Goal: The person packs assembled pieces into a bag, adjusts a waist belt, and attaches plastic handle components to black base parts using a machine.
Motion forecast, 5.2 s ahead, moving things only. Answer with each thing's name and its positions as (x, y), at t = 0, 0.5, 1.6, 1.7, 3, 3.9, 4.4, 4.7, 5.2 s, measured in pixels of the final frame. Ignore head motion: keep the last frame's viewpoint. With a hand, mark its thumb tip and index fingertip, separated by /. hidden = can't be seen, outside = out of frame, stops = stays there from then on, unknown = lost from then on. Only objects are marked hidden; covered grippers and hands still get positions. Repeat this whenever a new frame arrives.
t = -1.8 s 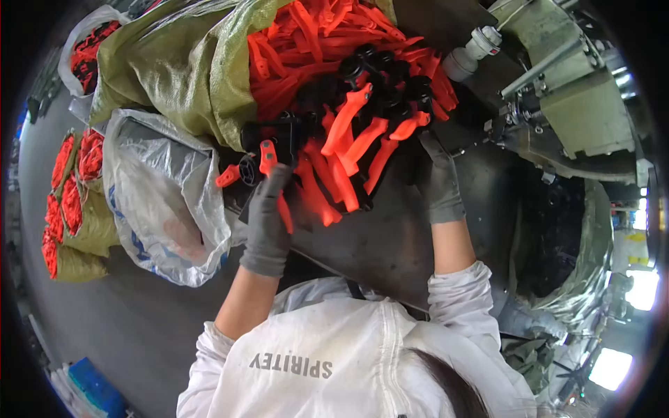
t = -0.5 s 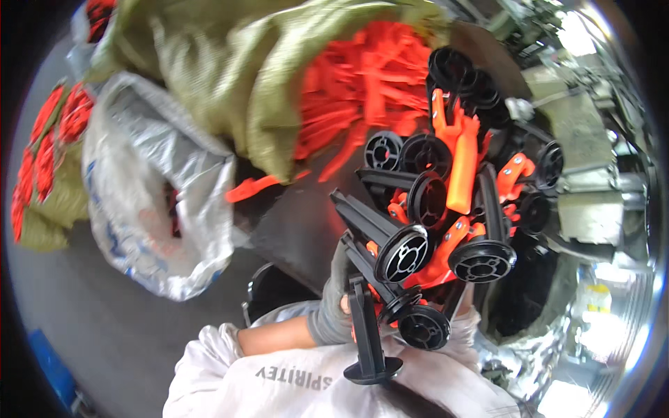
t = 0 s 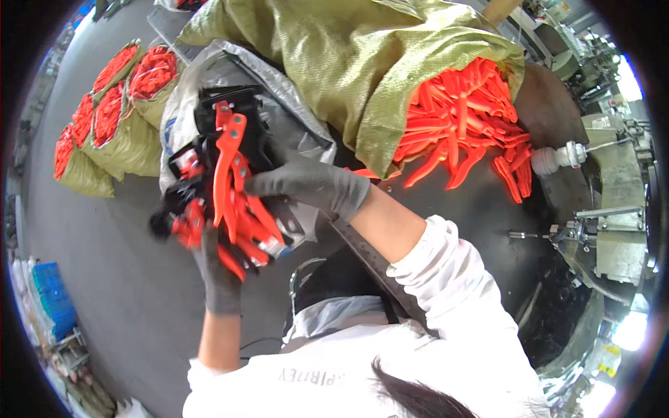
bunch of assembled red and black tools: (225, 183) (243, 181) hidden hidden hidden hidden hidden hidden hidden
red plastic handle: hidden hidden (537, 248) (539, 250) (551, 260) (540, 282) stops
black plastic base part: hidden hidden hidden hidden (560, 260) (548, 280) stops
red plastic handle: hidden hidden hidden hidden hidden (477, 206) (504, 211) (510, 219) (508, 221)
left hand: (212, 225)/(214, 203) (209, 201)/(202, 196) (523, 231)/(511, 230) (526, 230)/(514, 229) (457, 158)/(460, 139) (500, 231)/(500, 223) (533, 226)/(520, 229) (538, 233)/(528, 234) (540, 237)/(529, 238)
right hand: (253, 198)/(238, 164) (399, 251)/(391, 218) (544, 300)/(545, 297) (543, 302)/(541, 298) (529, 256)/(532, 237) (522, 258)/(539, 246) (538, 262)/(544, 256) (545, 261)/(543, 247) (543, 262)/(546, 242)

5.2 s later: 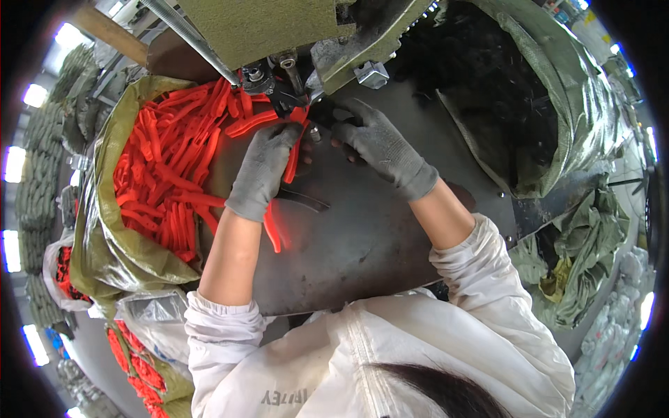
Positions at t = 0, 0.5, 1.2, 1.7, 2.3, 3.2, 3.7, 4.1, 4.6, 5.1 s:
red plastic handle: (295, 144) (293, 150) (304, 164) (300, 194) (297, 228) stops
black plastic base part: (324, 111) (311, 123) (316, 132) (310, 170) (304, 213) stops
red plastic handle: hidden hidden hidden (314, 139) (287, 151) (282, 156) (274, 163) (294, 168) (290, 225) (290, 225)
black plastic base part: hidden hidden hidden hidden hidden (295, 132) (291, 136) (306, 140) (310, 196) (310, 196)
red plastic handle: hidden hidden hidden hidden hidden hidden hidden (232, 151) (300, 156) (287, 149)
left hand: (302, 124)/(310, 132) (306, 137)/(315, 142) (191, 207)/(188, 190) (309, 145)/(316, 142) (288, 140)/(296, 146) (303, 139)/(309, 144) (219, 189)/(201, 179) (244, 164)/(224, 154) (307, 169)/(305, 166) (287, 134)/(296, 144)
right hand: (338, 130)/(330, 103) (332, 136)/(323, 111) (340, 148)/(330, 130) (336, 151)/(332, 131) (410, 79)/(405, 77) (337, 144)/(329, 112) (336, 145)/(329, 118) (339, 155)/(333, 133) (366, 75)/(372, 65) (385, 87)/(391, 68)

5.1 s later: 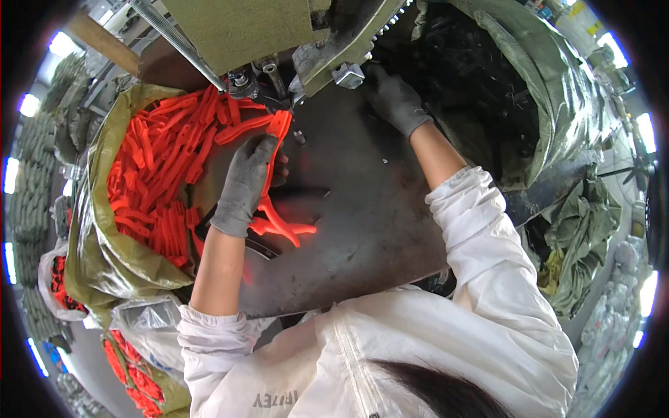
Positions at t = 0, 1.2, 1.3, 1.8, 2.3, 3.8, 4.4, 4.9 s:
red plastic handle: (274, 149) (285, 150) (289, 149) (288, 150) (294, 159) hidden (244, 197) (244, 197)
black plastic base part: hidden (303, 127) (309, 126) (307, 124) (310, 135) hidden (260, 174) (260, 174)
red plastic handle: (243, 127) (243, 127) (240, 132) (229, 157) (248, 162) (283, 145) (281, 153) (292, 160)
black plastic base part: hidden hidden hidden hidden hidden (314, 117) (306, 125) (310, 132)
left hand: (273, 135)/(282, 144) (271, 147)/(270, 145) (262, 135)/(260, 131) (231, 136)/(234, 130) (254, 159)/(258, 157) (289, 129)/(296, 136) (208, 160)/(198, 157) (225, 158)/(224, 135)
right hand: (367, 88)/(373, 69) (315, 141)/(307, 116) (322, 144)/(318, 119) (324, 141)/(317, 120) (320, 151)/(316, 132) (330, 131)/(324, 112) (315, 143)/(312, 123) (320, 151)/(314, 131)

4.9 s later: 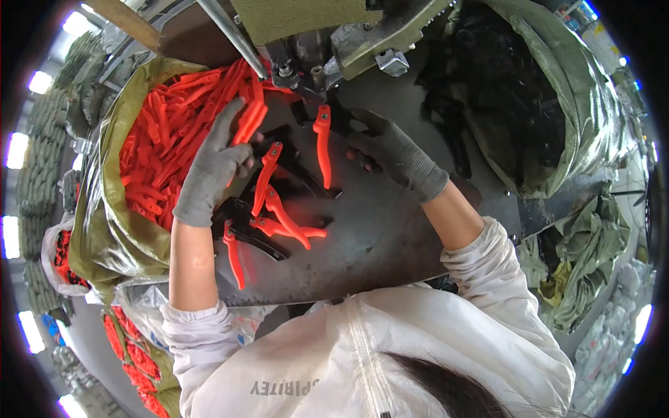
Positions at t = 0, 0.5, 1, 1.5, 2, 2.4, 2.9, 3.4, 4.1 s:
red plastic handle: (322, 145) (285, 206) stops
black plastic base part: (339, 119) (317, 154) (296, 189) stops
red plastic handle: (248, 123) (301, 149) (307, 128) (309, 137) (310, 132) (318, 146) hidden hidden hidden
black plastic base part: (450, 127) (450, 127) (359, 96) (331, 112) (326, 113) (332, 123) hidden hidden hidden
left hand: (250, 138)/(249, 114) (307, 136)/(311, 137) (315, 111)/(321, 116) (297, 135)/(294, 134) (209, 213)/(196, 209) (210, 207)/(198, 198) (280, 194)/(246, 178) (311, 170)/(345, 152) (249, 144)/(256, 147)
right hand: (350, 139)/(344, 118) (394, 152)/(395, 121) (377, 109)/(367, 90) (343, 132)/(339, 117) (343, 130)/(337, 112) (348, 142)/(342, 124) (302, 156)/(292, 126) (310, 208)/(308, 158) (362, 325)/(323, 258)

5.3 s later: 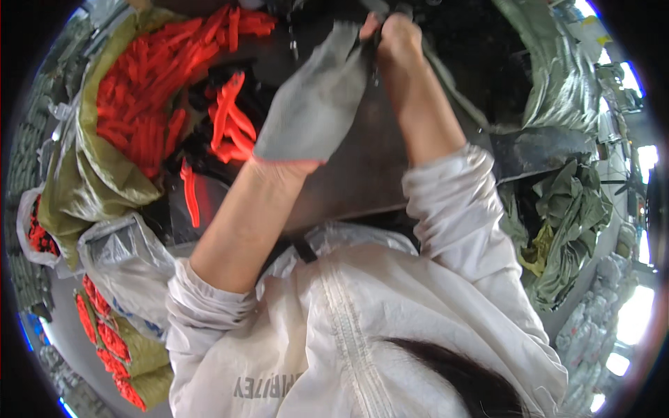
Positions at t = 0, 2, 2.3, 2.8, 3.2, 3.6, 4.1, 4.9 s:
left hand: (349, 81)/(367, 47) (282, 371)/(288, 358) (254, 320)/(261, 330) (293, 270)/(297, 270) (290, 263)/(295, 262) (288, 261)/(291, 260) (296, 266)/(297, 258) (315, 267)/(308, 239)
right hand: (388, 15)/(376, 18) (415, 267)/(402, 264) (412, 264)/(404, 261) (348, 238)/(345, 239) (329, 267)/(327, 248) (323, 272)/(320, 249) (329, 266)/(327, 245) (331, 265)/(326, 243)

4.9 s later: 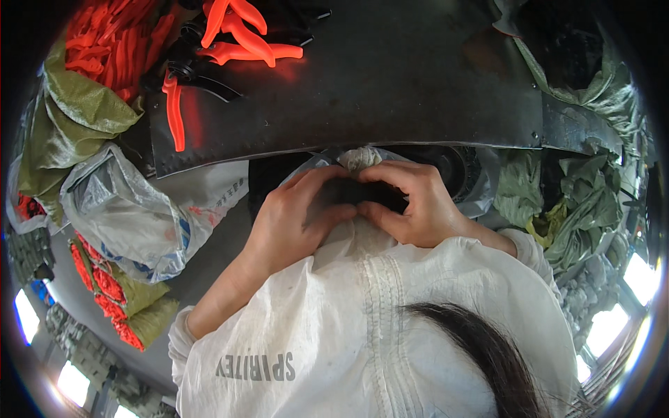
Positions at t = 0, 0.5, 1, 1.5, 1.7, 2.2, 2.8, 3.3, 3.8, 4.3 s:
left hand: (347, 212)/(341, 172) (331, 205)/(305, 155) (300, 233)/(300, 222) (299, 212)/(305, 211) (293, 220)/(296, 222) (299, 226)/(299, 216) (318, 217)/(305, 184) (327, 212)/(299, 182) (316, 220)/(292, 198) (291, 218)/(286, 188)
right hand: (368, 211)/(364, 181) (339, 191)/(335, 170) (342, 184)/(339, 185) (342, 189)/(339, 183) (331, 198)/(326, 176) (328, 206)/(325, 182) (333, 194)/(331, 184) (332, 185)/(334, 182) (329, 202)/(330, 189) (329, 190)/(325, 186)

